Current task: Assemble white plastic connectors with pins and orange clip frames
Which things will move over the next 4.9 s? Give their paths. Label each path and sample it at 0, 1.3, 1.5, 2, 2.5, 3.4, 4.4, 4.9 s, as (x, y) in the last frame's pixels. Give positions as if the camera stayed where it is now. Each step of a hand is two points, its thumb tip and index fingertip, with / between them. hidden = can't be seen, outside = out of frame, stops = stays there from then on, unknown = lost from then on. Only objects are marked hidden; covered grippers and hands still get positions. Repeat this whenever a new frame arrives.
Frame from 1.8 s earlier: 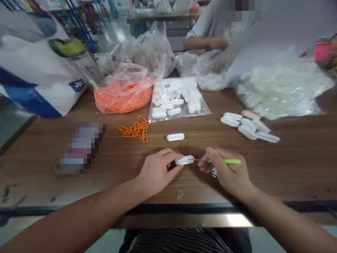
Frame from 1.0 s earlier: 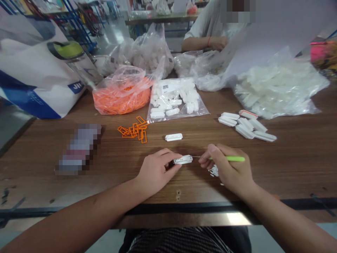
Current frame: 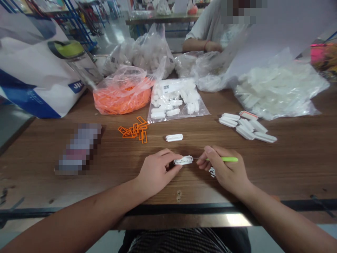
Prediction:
green-handled pick tool: (221, 159) (221, 160) (217, 161) (224, 158) (220, 157) (224, 149) (215, 153) (210, 162)
right hand: (206, 148)/(201, 164) (205, 149)/(202, 165) (202, 152)/(200, 167) (208, 147)/(205, 163) (205, 146)/(203, 162) (208, 147)/(204, 156) (202, 150)/(197, 157) (197, 160)/(193, 165)

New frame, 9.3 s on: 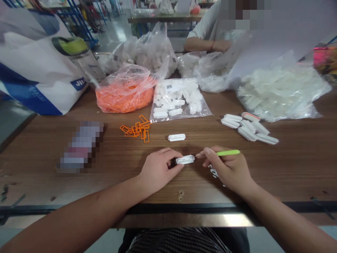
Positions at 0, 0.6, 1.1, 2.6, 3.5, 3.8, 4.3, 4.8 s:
right hand: (205, 150)/(199, 157) (207, 149)/(202, 157) (206, 149)/(200, 157) (208, 148)/(202, 157) (204, 158)/(198, 163) (207, 150)/(200, 158) stops

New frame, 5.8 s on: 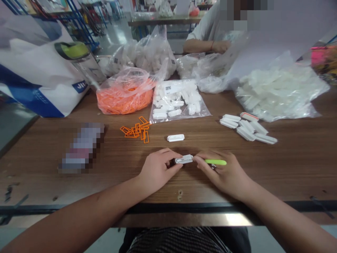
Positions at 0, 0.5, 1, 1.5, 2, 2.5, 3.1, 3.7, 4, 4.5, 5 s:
green-handled pick tool: (208, 161) (216, 162) (217, 151) (215, 151) (209, 157) (219, 153) (215, 147) (213, 155) (219, 153) (213, 155) (216, 153)
right hand: (197, 160)/(194, 167) (204, 157)/(201, 165) (204, 147)/(202, 162) (203, 147)/(201, 160) (199, 155)/(196, 165) (205, 150)/(203, 162) (202, 143)/(201, 155) (201, 155)/(199, 164) (206, 150)/(203, 162) (201, 152)/(199, 163) (203, 149)/(200, 161)

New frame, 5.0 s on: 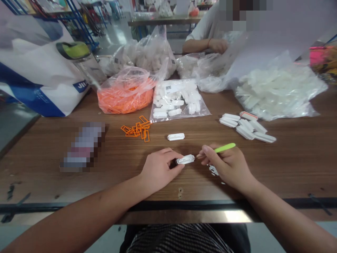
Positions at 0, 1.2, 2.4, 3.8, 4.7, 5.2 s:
green-handled pick tool: (215, 151) (212, 155) (206, 156) (207, 154) stops
right hand: (203, 147)/(200, 159) (198, 155)/(194, 164) (193, 154)/(191, 164) (193, 152)/(192, 163) stops

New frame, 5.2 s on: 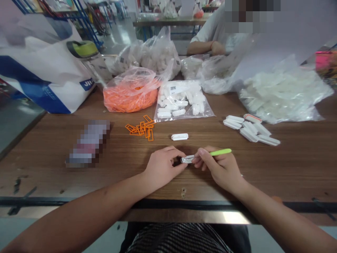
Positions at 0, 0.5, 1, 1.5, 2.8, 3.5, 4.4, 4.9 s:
white plastic connector: (189, 160) (189, 159) (189, 159) (190, 159) (189, 161) (189, 168) (183, 152) (181, 149)
green-handled pick tool: (212, 154) (203, 170) (210, 158) (227, 147) hidden hidden (228, 159) hidden
orange clip frame: hidden hidden hidden hidden hidden (151, 126) (202, 149) (202, 148)
left hand: (185, 163)/(187, 159) (184, 163)/(187, 160) (184, 162)/(186, 161) (188, 168)/(187, 153) (187, 164)/(191, 158) (188, 173)/(191, 165) (183, 156)/(189, 143) (183, 150)/(184, 144)
right hand: (198, 150)/(195, 161) (192, 164)/(191, 174) (195, 156)/(192, 167) (227, 143)/(217, 143) (206, 144)/(201, 145) (154, 126)/(154, 128) (209, 151)/(209, 155) (211, 146)/(205, 145)

